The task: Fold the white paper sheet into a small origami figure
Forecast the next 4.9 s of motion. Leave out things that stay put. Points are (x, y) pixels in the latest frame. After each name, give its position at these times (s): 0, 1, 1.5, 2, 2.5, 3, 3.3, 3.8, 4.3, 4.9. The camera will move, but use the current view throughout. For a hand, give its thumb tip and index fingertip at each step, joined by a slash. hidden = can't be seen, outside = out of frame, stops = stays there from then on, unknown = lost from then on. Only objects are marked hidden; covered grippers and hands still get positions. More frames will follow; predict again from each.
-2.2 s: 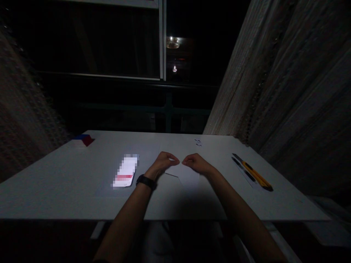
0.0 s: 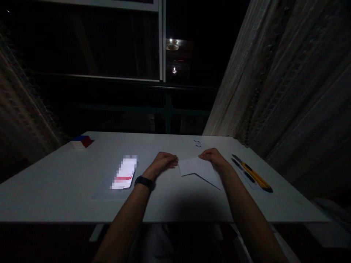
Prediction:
folded white paper sheet: (197, 168) (190, 179) (185, 170) (185, 170) (185, 171) (195, 165) (198, 164) (191, 171) (190, 167) (188, 161)
left hand: (178, 157)/(179, 160) (186, 170)/(184, 172) (179, 163)/(176, 165) (179, 162)/(176, 164) (181, 163)/(180, 164) (180, 164)/(180, 166) (175, 156)/(175, 159) (185, 165)/(181, 166) (182, 162)/(180, 165) (183, 159)/(179, 154)
right hand: (199, 158)/(200, 158) (190, 170)/(189, 171) (201, 160)/(200, 163) (196, 155)/(197, 159) (188, 159)/(190, 161) (199, 153)/(200, 154) (201, 152)/(203, 154) (191, 157)/(192, 159) (195, 150)/(195, 153) (191, 158)/(190, 149)

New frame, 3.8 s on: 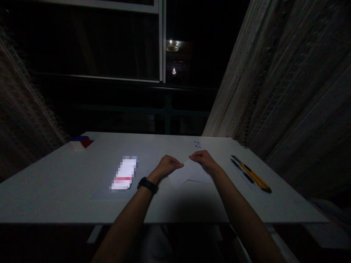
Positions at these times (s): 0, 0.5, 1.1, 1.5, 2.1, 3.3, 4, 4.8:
folded white paper sheet: (190, 172) (190, 168) (187, 162) (187, 162) (188, 161) (187, 163) (185, 161) (185, 165)
left hand: (184, 165)/(181, 167) (181, 163)/(179, 166) (182, 160)/(178, 155) (183, 167)/(181, 155) (175, 163)/(180, 155) (176, 168)/(182, 158) (174, 165)/(180, 157) (183, 160)/(181, 166)
right hand: (190, 158)/(191, 160) (194, 151)/(194, 154) (190, 159)/(189, 150) (192, 162)/(190, 151) (194, 163)/(193, 151) (193, 155)/(192, 152) (193, 157)/(193, 152) (190, 158)/(189, 155)

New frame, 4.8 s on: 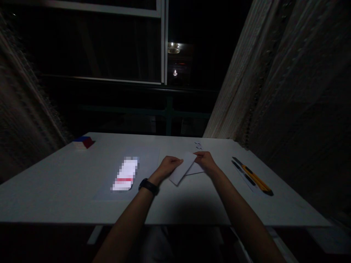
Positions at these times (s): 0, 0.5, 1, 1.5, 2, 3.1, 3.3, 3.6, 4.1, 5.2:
folded white paper sheet: (186, 167) (188, 173) (196, 164) (190, 172) (185, 172) (186, 173) (186, 174) (186, 174) (186, 173) (187, 167)
yellow utility knife: (257, 179) (257, 179) (257, 179) (257, 179) hidden hidden (253, 162) (246, 168) (251, 170) (208, 183)
right hand: (191, 159)/(191, 157) (189, 160)/(190, 161) (200, 153)/(201, 154) (192, 159)/(192, 159) (230, 154)/(231, 157) unknown

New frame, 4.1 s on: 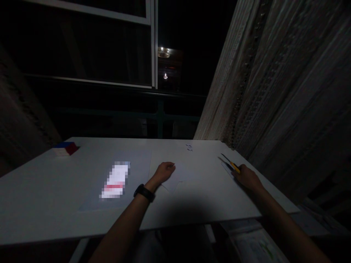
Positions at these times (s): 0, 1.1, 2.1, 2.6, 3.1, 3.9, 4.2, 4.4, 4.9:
folded white paper sheet: (178, 175) (179, 169) (178, 186) (179, 190) (181, 191) (182, 191) stops
yellow utility knife: (236, 168) (199, 183) (208, 188) (209, 196) (205, 193) (206, 196) (205, 196) (205, 196) (207, 198)
left hand: (176, 167)/(176, 166) (177, 172)/(176, 162) (188, 186)/(184, 172) (186, 183)/(178, 171) (197, 194)/(202, 184) (197, 195)/(202, 183) (191, 187)/(195, 176) (186, 184)/(190, 175) unknown
right hand: (233, 171)/(239, 169) (199, 190)/(197, 181) (212, 193)/(206, 186) (214, 200)/(208, 193) (208, 198)/(203, 191) (207, 199)/(203, 194) (207, 199)/(204, 193) (207, 199)/(204, 194) (210, 202)/(207, 196)

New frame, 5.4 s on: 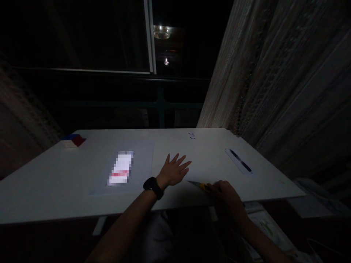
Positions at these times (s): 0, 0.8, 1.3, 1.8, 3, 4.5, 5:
folded white paper sheet: (183, 174) (180, 172) (179, 171) (174, 171) (173, 170) hidden (171, 169)
yellow utility knife: (205, 187) (197, 187) (195, 187) (194, 188) (195, 185) hidden (185, 190)
right hand: (212, 191)/(206, 185) (203, 191)/(199, 187) (202, 192)/(199, 187) (201, 193)/(196, 188) (203, 193)/(197, 185) unknown

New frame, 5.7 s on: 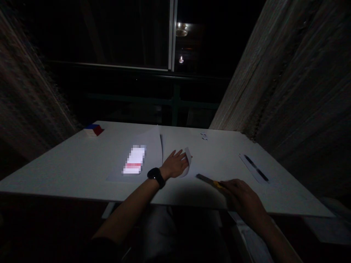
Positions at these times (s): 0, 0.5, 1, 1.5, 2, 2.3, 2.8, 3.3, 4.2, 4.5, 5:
yellow utility knife: (218, 186) (215, 177) (209, 179) (208, 178) (217, 163) (234, 156) (259, 161) (270, 160) (262, 160) (261, 161) (248, 157)
white paper strip: (187, 161) (200, 170) (197, 170) (196, 167) (199, 166) (198, 168) (199, 169) (206, 158) (254, 163) (255, 165) hidden
dark pen: (256, 168) (256, 168) (256, 168) (256, 168) (256, 168) (256, 168) (256, 168) (267, 159) (260, 157) (259, 158) hidden
left hand: (188, 165)/(192, 158) (188, 164)/(192, 157) (188, 163)/(191, 157) (191, 161)/(188, 156) (194, 169)/(189, 161) (200, 169)/(193, 160) (200, 174)/(196, 161) (213, 150)/(207, 155) (254, 159)/(250, 156) (259, 176)/(257, 168) (230, 163)/(228, 164)
right hand: (226, 190)/(220, 184) (215, 178)/(213, 175) (208, 178)/(211, 177) (207, 175)/(209, 173) (220, 169)/(221, 162) (235, 159)/(238, 156) (255, 165)/(260, 168) (262, 160)/(265, 167) (258, 163)/(262, 165) (256, 162)/(263, 164) (248, 158)/(254, 160)

